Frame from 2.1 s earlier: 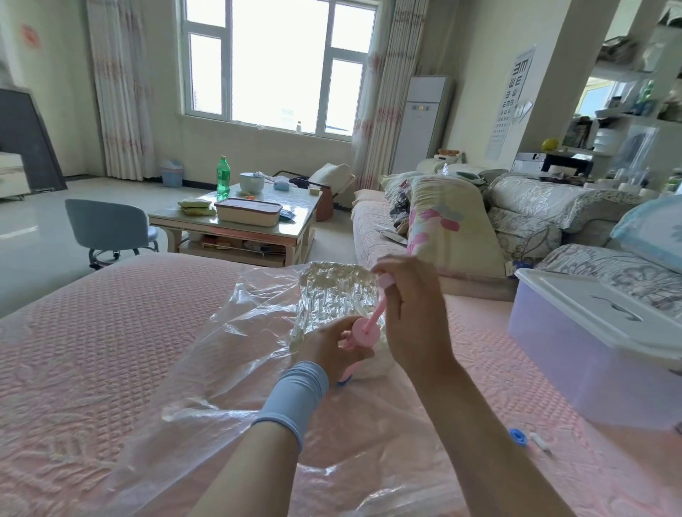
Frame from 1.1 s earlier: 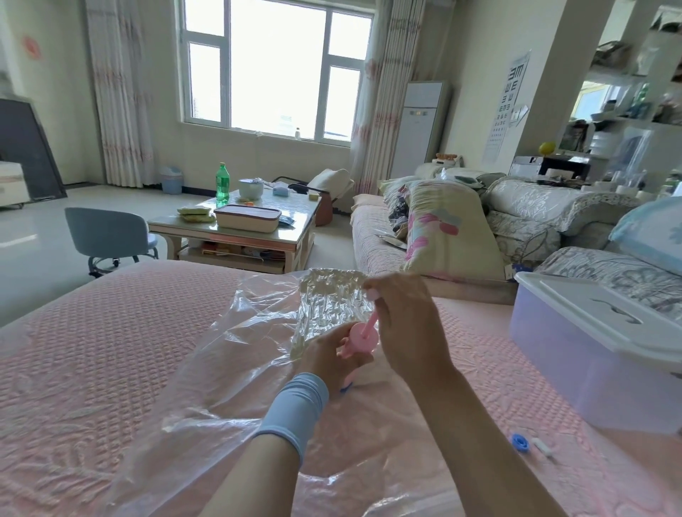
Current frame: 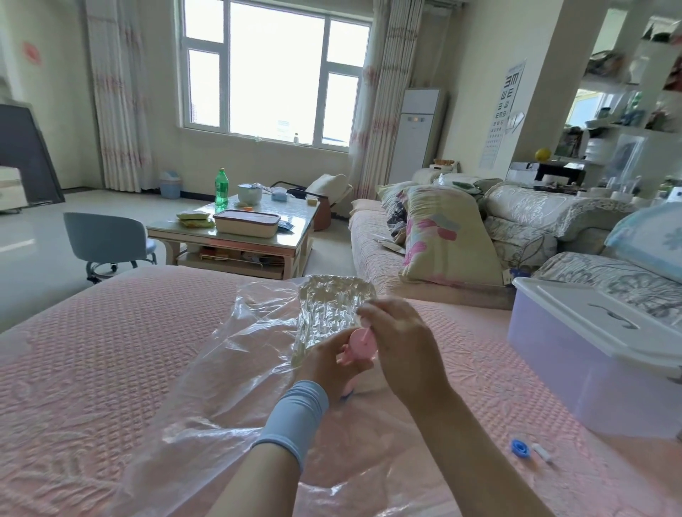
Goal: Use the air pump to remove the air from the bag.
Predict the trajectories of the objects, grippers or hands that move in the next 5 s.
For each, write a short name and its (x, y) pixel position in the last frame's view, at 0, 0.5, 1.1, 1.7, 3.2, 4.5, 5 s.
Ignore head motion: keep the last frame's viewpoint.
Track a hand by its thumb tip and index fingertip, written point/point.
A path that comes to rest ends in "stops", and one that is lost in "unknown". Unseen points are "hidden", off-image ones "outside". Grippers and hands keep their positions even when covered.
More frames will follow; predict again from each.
right hand: (371, 326)/(362, 309) (369, 343)/(358, 333) (374, 339)/(362, 329) (373, 345)/(361, 342) (403, 274)/(389, 271) (409, 273)/(393, 266) (378, 332)/(367, 321)

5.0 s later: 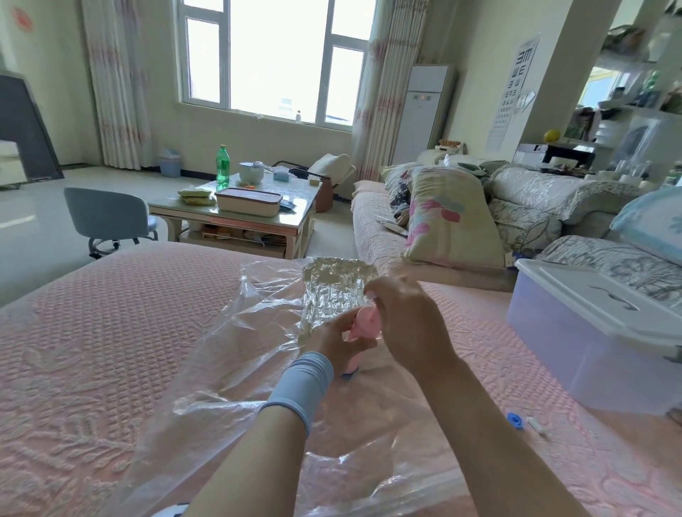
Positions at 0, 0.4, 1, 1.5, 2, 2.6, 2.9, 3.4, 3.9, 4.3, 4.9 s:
pink hand air pump: (364, 326) (366, 327) (368, 328) (364, 328) (356, 348) (356, 343) (356, 333) (353, 330) (350, 320) (352, 320) (352, 329)
left hand: (373, 342)/(368, 314) (374, 344)/(371, 317) (373, 347)/(372, 318) (373, 344)/(371, 316) (345, 346)/(360, 320) (360, 305)/(362, 306) (362, 279)/(361, 280) (352, 302)/(362, 298) (346, 235)/(352, 233) (363, 269)/(361, 275) (355, 296)/(359, 302)
right hand: (382, 306)/(371, 295) (385, 289)/(373, 280) (395, 260)/(384, 251) (395, 246)/(386, 240) (362, 320)/(350, 309) (335, 334)/(341, 307) (334, 329)/(343, 305) (330, 330)/(340, 311) (328, 333)/(337, 307) (332, 332)/(340, 306) (332, 331)/(339, 312)

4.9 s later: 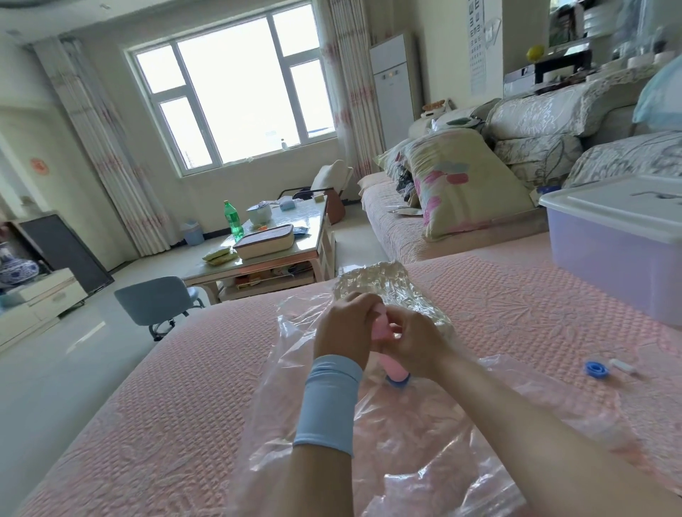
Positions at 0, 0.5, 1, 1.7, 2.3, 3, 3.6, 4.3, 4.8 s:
pink hand air pump: (384, 337) (375, 331) (379, 330) (392, 346) (394, 344) stops
left hand: (372, 306)/(379, 309) (345, 265)/(354, 262) (342, 245)/(346, 247) (357, 342)/(368, 293) (417, 344)/(404, 329) (416, 343)/(409, 336) (422, 347)/(410, 339) (422, 349)/(409, 333) (426, 352)/(408, 321)
right hand: (366, 345)/(367, 323) (363, 347)/(364, 318) (367, 349)/(367, 321) (372, 324)/(389, 326) (390, 313)/(386, 313) (401, 325)/(389, 324) (409, 327)/(394, 331) (401, 326)/(397, 329) (401, 247)/(390, 251)

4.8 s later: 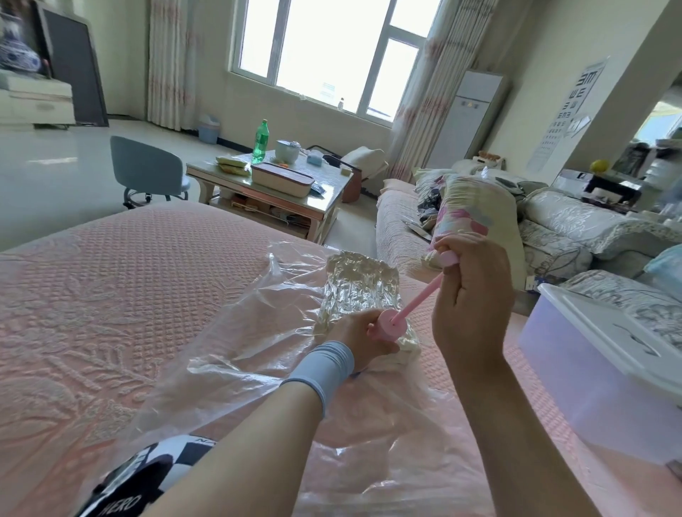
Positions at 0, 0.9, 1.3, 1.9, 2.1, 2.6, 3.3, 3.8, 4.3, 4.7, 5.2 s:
pink hand air pump: (389, 327) (383, 330) (388, 326) (390, 327) (391, 325) (387, 327) (389, 328) (401, 331) (394, 326) (403, 334) (402, 330)
left hand: (400, 348)/(396, 316) (394, 345)/(395, 326) (396, 343)/(391, 315) (398, 343)/(394, 317) (400, 345)/(393, 311) (395, 345)/(395, 331) (410, 340)/(400, 313) (412, 349)/(406, 318) (407, 341)/(403, 324) (412, 355)/(407, 325) (408, 351)/(409, 328)
right hand: (458, 248)/(443, 246) (400, 306)/(391, 297) (440, 254)/(429, 251) (413, 292)/(404, 288) (456, 240)/(446, 239) (403, 302)/(397, 297) (406, 308)/(399, 304) (454, 261)/(441, 256) (415, 297)/(404, 288) (447, 277)/(434, 267) (441, 283)/(430, 272)

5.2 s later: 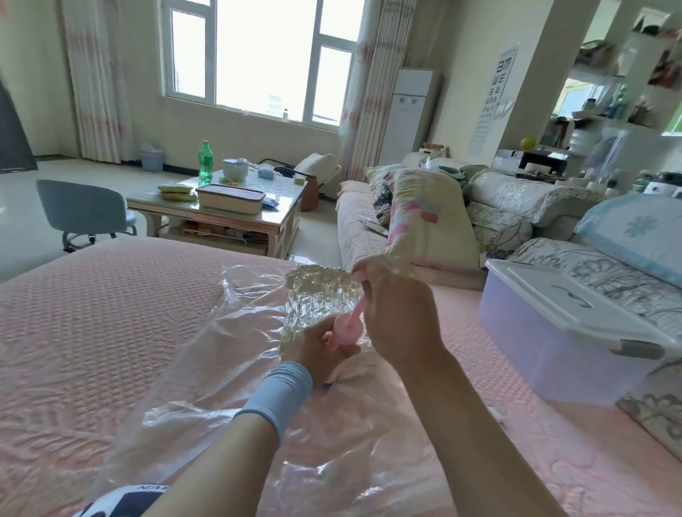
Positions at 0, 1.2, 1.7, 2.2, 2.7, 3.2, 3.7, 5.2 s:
left hand: (359, 350)/(358, 327) (362, 352)/(359, 326) (361, 350)/(354, 318) (352, 344)/(354, 341) (358, 354)/(353, 330) (359, 351)/(353, 331) (356, 357)/(351, 344) (351, 363)/(353, 324)
right hand: (369, 281)/(358, 272) (365, 297)/(355, 290) (382, 256)/(373, 252) (350, 322)/(346, 320) (361, 269)/(354, 266) (358, 290)/(346, 283) (349, 323)/(336, 312) (332, 348)/(351, 316)

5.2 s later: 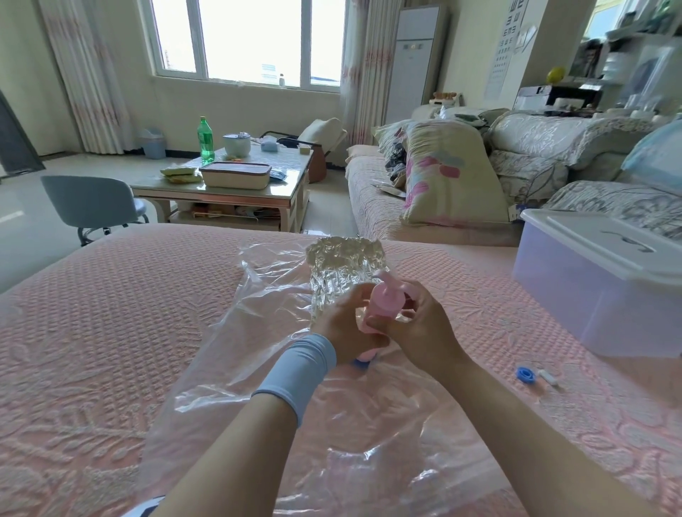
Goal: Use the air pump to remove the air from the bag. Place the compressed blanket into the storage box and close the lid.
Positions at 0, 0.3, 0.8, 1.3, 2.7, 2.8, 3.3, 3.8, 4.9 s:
pink hand air pump: (379, 316) (378, 317) (378, 317) (379, 314) (489, 333) stops
blue valve cap: (525, 374) (525, 374) (525, 374) (525, 374) (525, 374) (526, 374) (450, 304) (389, 312) (358, 362)
clear vacuum bag with blanket: (340, 288) (340, 288) (340, 288) (340, 288) (340, 288) (340, 288) (340, 288) (349, 296) (316, 307)
left hand: (387, 337)/(386, 294) (391, 333)/(378, 309) (390, 335)/(376, 304) (388, 339)/(375, 306) (488, 340)/(485, 318) (485, 341)/(484, 319) (405, 304)/(413, 290) (347, 332)/(340, 289) (343, 347)/(337, 304)
right hand: (366, 322)/(382, 285) (367, 322)/(384, 288) (363, 323)/(382, 293) (365, 323)/(382, 299) (532, 348)/(516, 339) (535, 370)/(521, 362) (452, 307)/(448, 305) (382, 314)/(380, 312) (355, 366)/(355, 350)

